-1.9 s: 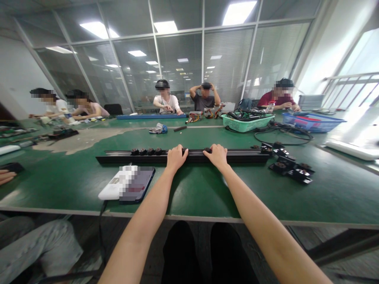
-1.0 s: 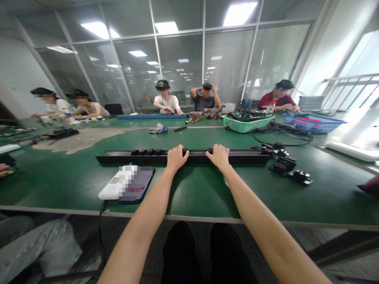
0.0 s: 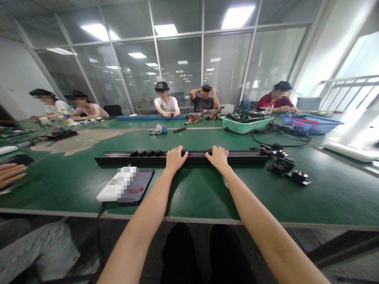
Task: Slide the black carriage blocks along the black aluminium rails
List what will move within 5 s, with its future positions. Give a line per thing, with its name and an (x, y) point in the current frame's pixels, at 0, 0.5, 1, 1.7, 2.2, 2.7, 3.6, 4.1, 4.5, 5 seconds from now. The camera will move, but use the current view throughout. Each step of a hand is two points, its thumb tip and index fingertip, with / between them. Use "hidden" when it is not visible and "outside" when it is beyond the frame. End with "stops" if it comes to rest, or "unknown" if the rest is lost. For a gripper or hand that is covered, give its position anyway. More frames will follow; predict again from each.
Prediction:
black carriage block: (210, 151) (211, 152) (211, 151) (214, 151) (215, 151) (216, 151) stops
right hand: (208, 152)/(213, 152) (207, 152)/(215, 151) (208, 152)/(214, 152) (211, 152)/(217, 151) (212, 152)/(219, 150) (214, 152)/(221, 150) (215, 152)/(223, 150) (216, 152)/(223, 150) (217, 152)/(223, 151) (219, 152)/(225, 150)

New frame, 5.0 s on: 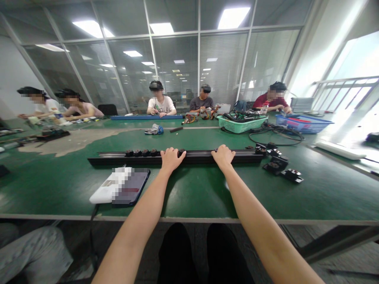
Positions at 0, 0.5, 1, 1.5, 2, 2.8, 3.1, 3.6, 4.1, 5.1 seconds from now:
black carriage block: (216, 151) (217, 151) (219, 151) (221, 151) (224, 150) (227, 150) (229, 150) (231, 151) (233, 151) (239, 150)
right hand: (215, 152)/(221, 150) (215, 152)/(222, 149) (216, 152)/(222, 151) (218, 151)/(223, 151) (221, 152)/(226, 151) (222, 151)/(228, 151) (223, 151)/(229, 152) (227, 151)/(233, 151) (229, 150)/(235, 150) (236, 151)/(241, 151)

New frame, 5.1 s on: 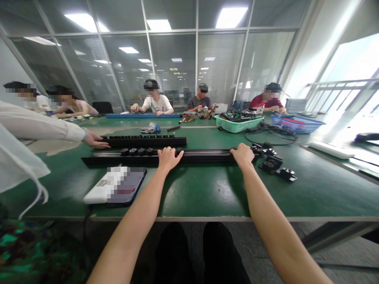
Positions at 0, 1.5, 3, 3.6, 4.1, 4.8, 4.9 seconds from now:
black carriage block: (235, 150) (239, 150) (246, 149) (248, 148) (248, 149) (251, 149) (252, 149)
right hand: (232, 150)/(238, 150) (233, 151)/(239, 151) (240, 150)/(245, 150) (242, 150)/(247, 150) (243, 150)/(248, 150) (247, 149)/(253, 150) (248, 149)/(253, 150)

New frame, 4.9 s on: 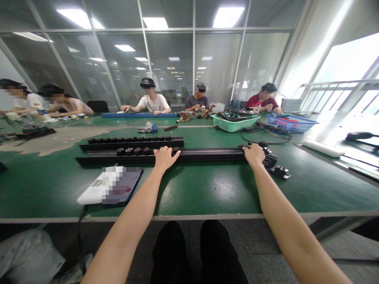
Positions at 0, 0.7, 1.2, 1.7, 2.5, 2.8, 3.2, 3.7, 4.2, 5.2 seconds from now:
black carriage block: (248, 148) (251, 147) (254, 148) (256, 149) (267, 158) hidden hidden hidden hidden hidden
black carriage block: (176, 151) (176, 151) (176, 151) (176, 151) (176, 151) (176, 151) (176, 151) (178, 154) (183, 153) (191, 152)
black carriage block: (153, 153) (153, 153) (153, 153) (153, 153) (153, 153) (153, 153) (153, 153) (153, 153) (169, 154) (182, 153)
black carriage block: (147, 151) (147, 151) (147, 151) (147, 151) (147, 151) (147, 151) (147, 151) (155, 152) (162, 151) (175, 152)
left hand: (179, 152)/(173, 155) (179, 152)/(173, 155) (179, 151)/(173, 155) (180, 152)/(173, 155) (179, 152)/(173, 155) (177, 149)/(173, 155) (159, 147)/(158, 145) (164, 148)/(162, 149) (167, 146)/(169, 147) (179, 151)/(183, 148)
right hand: (244, 148)/(249, 149) (248, 148)/(252, 150) (251, 149)/(257, 150) (253, 149)/(260, 150) (261, 154)/(273, 149) (235, 145)/(236, 139) (182, 155)/(181, 153) (184, 159)/(182, 155) (188, 157)/(187, 154) (187, 154)/(194, 153)

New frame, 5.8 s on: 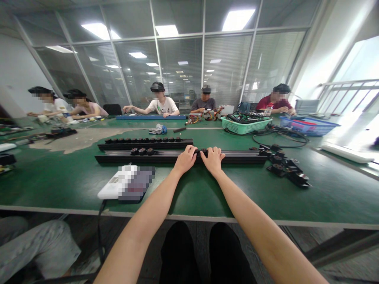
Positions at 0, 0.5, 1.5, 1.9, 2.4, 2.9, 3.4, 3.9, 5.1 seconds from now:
black carriage block: (205, 152) (207, 152) (209, 152) (210, 152) (212, 152) (211, 152) (213, 152) (215, 152) (217, 151)
right hand: (202, 152)/(207, 152) (205, 151)/(209, 152) (208, 151)/(211, 152) (207, 152)/(212, 151) (209, 152)/(213, 153) (208, 153)/(212, 152) (209, 152)/(214, 152) (211, 153)/(215, 152) (214, 152)/(217, 151)

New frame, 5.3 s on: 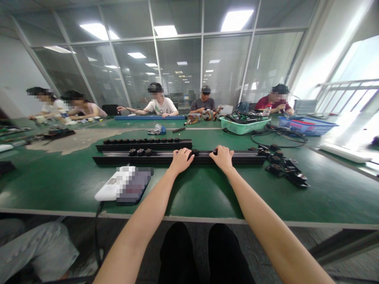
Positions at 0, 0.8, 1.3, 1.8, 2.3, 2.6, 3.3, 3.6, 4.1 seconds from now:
black carriage block: (216, 151) (218, 152) (218, 152) (218, 153) (219, 151) (220, 152) (222, 153) (223, 152) (225, 152)
right hand: (213, 153)/(216, 151) (215, 152)/(218, 151) (215, 152)/(219, 152) (216, 152)/(219, 152) (217, 152)/(220, 153) (218, 152)/(221, 152) (219, 152)/(222, 151) (220, 151)/(224, 151) (222, 151)/(227, 151)

